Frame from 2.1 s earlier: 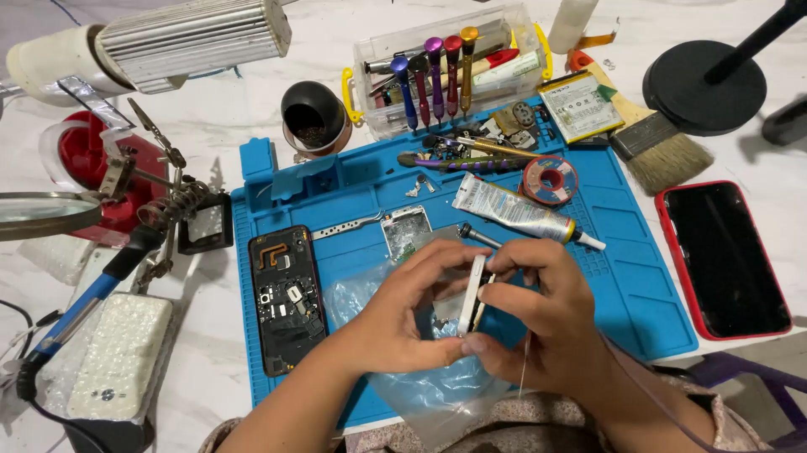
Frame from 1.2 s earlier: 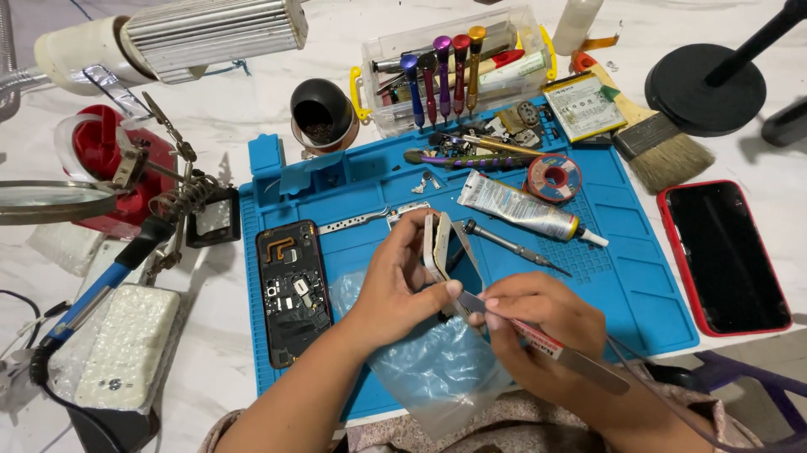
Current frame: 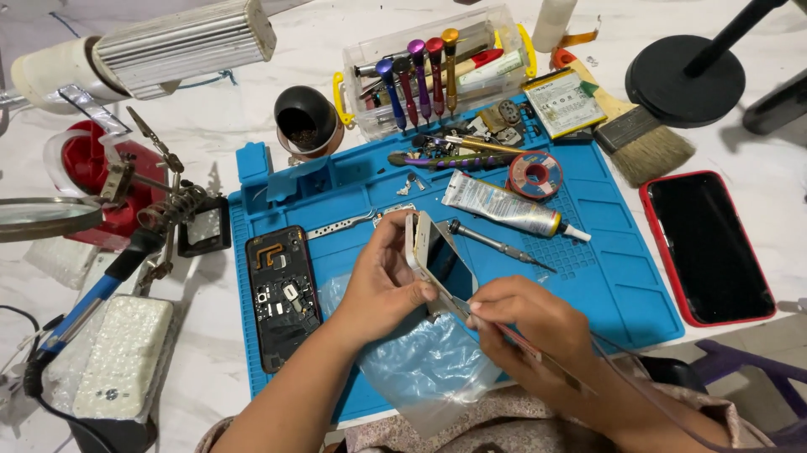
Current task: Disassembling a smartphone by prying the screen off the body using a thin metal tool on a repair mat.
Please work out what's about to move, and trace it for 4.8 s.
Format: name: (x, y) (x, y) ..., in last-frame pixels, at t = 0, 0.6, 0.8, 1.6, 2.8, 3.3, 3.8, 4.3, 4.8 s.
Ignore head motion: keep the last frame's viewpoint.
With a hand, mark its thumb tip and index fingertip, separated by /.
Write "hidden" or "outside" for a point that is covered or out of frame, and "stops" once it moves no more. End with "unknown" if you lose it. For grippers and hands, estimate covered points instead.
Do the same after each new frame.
white smartphone: (439, 262) (446, 264) (443, 263) (440, 265) (438, 271) (435, 273) (444, 285) (440, 279) (440, 278)
thin metal pry tool: (523, 346) (493, 372) (496, 378) (527, 350) (497, 371) (498, 368) (507, 372) (518, 356) (514, 352)
left hand: (433, 289)/(425, 225) (446, 297)/(428, 230) (448, 298)/(418, 238) (456, 310)/(425, 239) (457, 299)/(438, 236) (452, 304)/(438, 234) (466, 317)/(451, 246) (452, 310)/(443, 238) (451, 307)/(440, 236)
right hand: (480, 324)/(464, 311) (451, 344)/(454, 329) (459, 336)/(465, 327) (479, 320)/(473, 310) (465, 329)/(463, 321) (463, 335)/(465, 329) (476, 347)/(476, 341) (491, 343)/(488, 335) (489, 345)/(482, 335)

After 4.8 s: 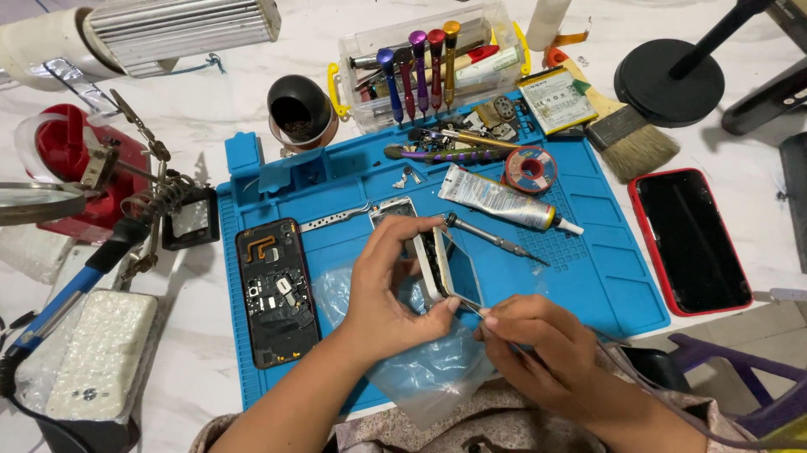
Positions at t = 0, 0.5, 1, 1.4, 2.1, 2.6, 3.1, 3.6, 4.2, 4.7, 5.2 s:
white smartphone: (444, 266) (451, 265) (446, 265) (449, 269) (450, 277) (402, 242) (356, 223) (362, 230) (369, 235) (382, 240) (382, 240)
thin metal pry tool: (520, 338) (497, 366) (503, 322) (509, 286) (499, 262) (490, 252) (470, 301) stops
thin rectangular metal plate: hidden hidden hidden hidden hidden hidden (430, 272) (485, 222) (446, 296) (377, 281) (372, 278)
left hand: (455, 294)/(444, 224) (458, 297)/(443, 230) (449, 295)/(441, 224) (461, 308)/(445, 217) (427, 242)/(446, 212) (326, 207)/(366, 178) (267, 195)/(305, 156) (265, 218)/(309, 164) (276, 228)/(319, 170) (300, 233)/(338, 175) (303, 231)/(337, 175)
right hand: (491, 333)/(486, 323) (470, 333)/(470, 314) (482, 296)/(491, 241) (472, 316)/(464, 241) (492, 284)/(486, 256) (493, 256)/(501, 215) (419, 318)/(434, 262) (529, 235)/(537, 234) (484, 341)/(487, 340) (428, 333)/(417, 325) (416, 323)/(401, 308)

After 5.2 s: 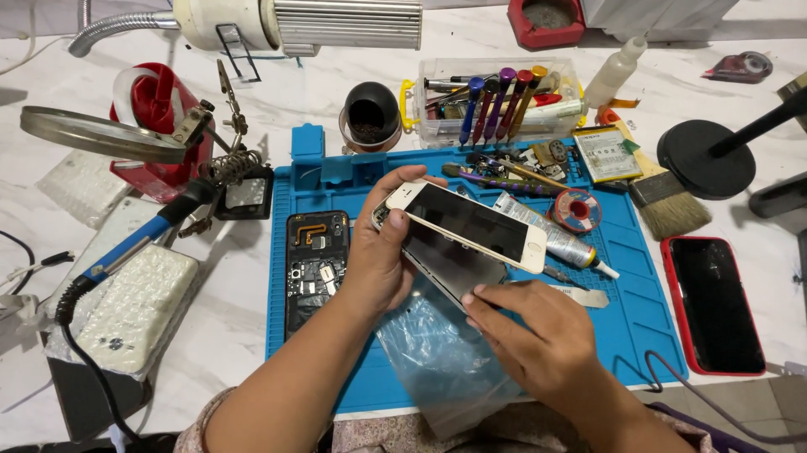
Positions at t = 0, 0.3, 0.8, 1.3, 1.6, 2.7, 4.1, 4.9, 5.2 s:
white smartphone: (459, 237) (466, 245) (456, 241) (462, 243) (461, 243) (466, 260) (468, 259) (465, 242) (467, 242)
thin rectangular metal plate: (454, 267) (453, 270) (442, 268) (440, 267) (440, 269) (450, 287) (453, 287) (458, 272) (459, 273)
left hand: (399, 212)/(422, 172) (407, 224)/(432, 179) (387, 210)/(420, 174) (395, 213)/(428, 181) (399, 204)/(432, 179) (397, 214)/(438, 190) (404, 228)/(436, 191) (415, 231)/(424, 183) (414, 231)/(425, 182)
right hand: (473, 320)/(467, 301) (472, 329)/(459, 307) (473, 308)/(464, 308) (481, 315)/(462, 302) (496, 324)/(472, 308) (492, 325)/(497, 312) (469, 343)/(488, 303) (493, 299)/(517, 256) (520, 273)/(516, 244)

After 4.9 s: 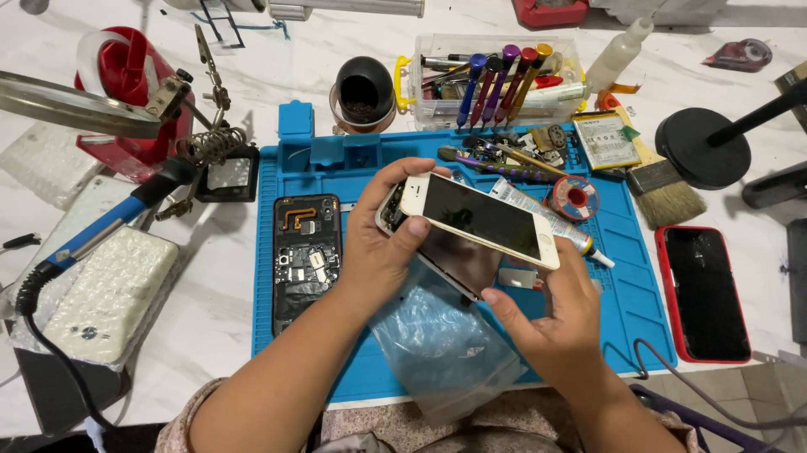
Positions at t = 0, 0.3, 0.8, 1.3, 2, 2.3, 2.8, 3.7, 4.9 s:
white smartphone: (469, 230) (471, 231) (480, 239) (453, 219) (440, 208) (449, 211) (467, 217) (452, 217) (482, 249)
thin rectangular metal plate: (459, 262) (460, 262) (473, 271) (522, 245) (559, 228) (517, 307) (487, 268) (482, 268) (461, 279)
left hand: (420, 219)/(427, 167) (419, 219)/(428, 166) (437, 228)/(438, 169) (400, 199)/(408, 150) (369, 171)/(396, 143) (382, 184)/(402, 147) (411, 207)/(420, 161) (393, 206)/(406, 156) (415, 234)/(438, 176)
right hand: (494, 290)/(521, 246) (524, 264)/(520, 234) (522, 249)/(516, 247) (543, 263)/(578, 215) (563, 261)/(569, 206) (537, 271)/(518, 269) (509, 267)/(529, 240) (497, 322)/(513, 329) (483, 325)/(489, 303)

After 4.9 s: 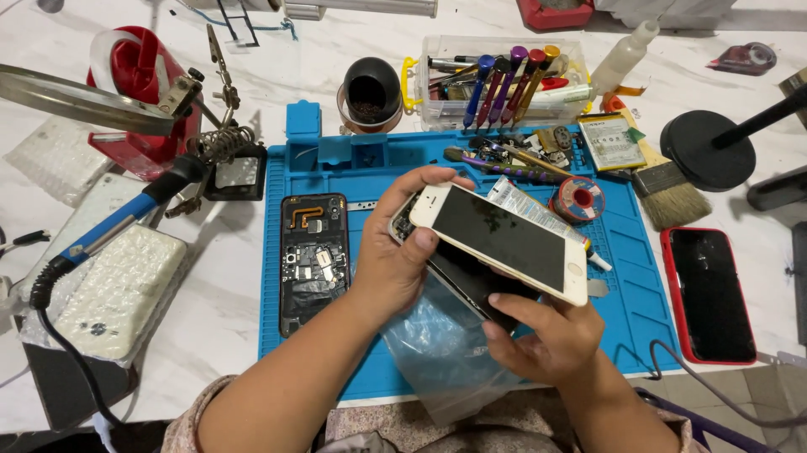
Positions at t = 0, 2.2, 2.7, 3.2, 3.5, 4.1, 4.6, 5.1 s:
white smartphone: (492, 249) (481, 247) (486, 249) (481, 235) (484, 241) (485, 255) (490, 255) (493, 252)
left hand: (428, 233)/(448, 176) (411, 214)/(448, 171) (413, 217)/(450, 172) (402, 202)/(440, 155) (403, 212)/(442, 163) (417, 222)/(448, 170) (429, 214)/(458, 177) (429, 194)/(465, 176)

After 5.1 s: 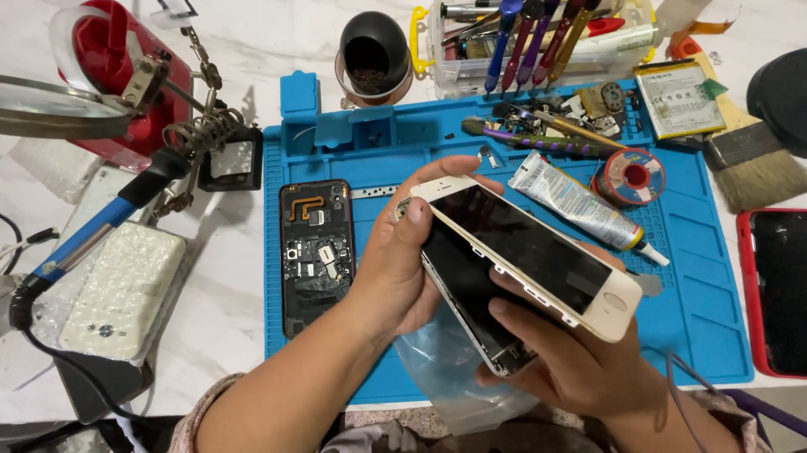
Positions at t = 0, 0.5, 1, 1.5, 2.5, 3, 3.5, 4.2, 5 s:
white smartphone: (511, 267) (511, 262) (481, 253) (455, 246) (450, 249) (448, 252) (449, 252) (448, 244) (463, 202)
left hand: (418, 206)/(475, 167) (421, 203)/(473, 162) (391, 209)/(460, 137) (386, 224)/(436, 138) (389, 269)/(419, 138) (389, 286)/(415, 144) (392, 277)/(417, 144) (391, 246)/(424, 148) (466, 212)/(462, 181)
right hand: (484, 376)/(498, 303) (606, 345)/(636, 393) (554, 318)/(540, 318) (516, 355)/(501, 310) (495, 354)/(514, 304) (507, 344)/(522, 294) (512, 336)/(528, 292) (487, 323)/(476, 301) (468, 301)/(480, 260)

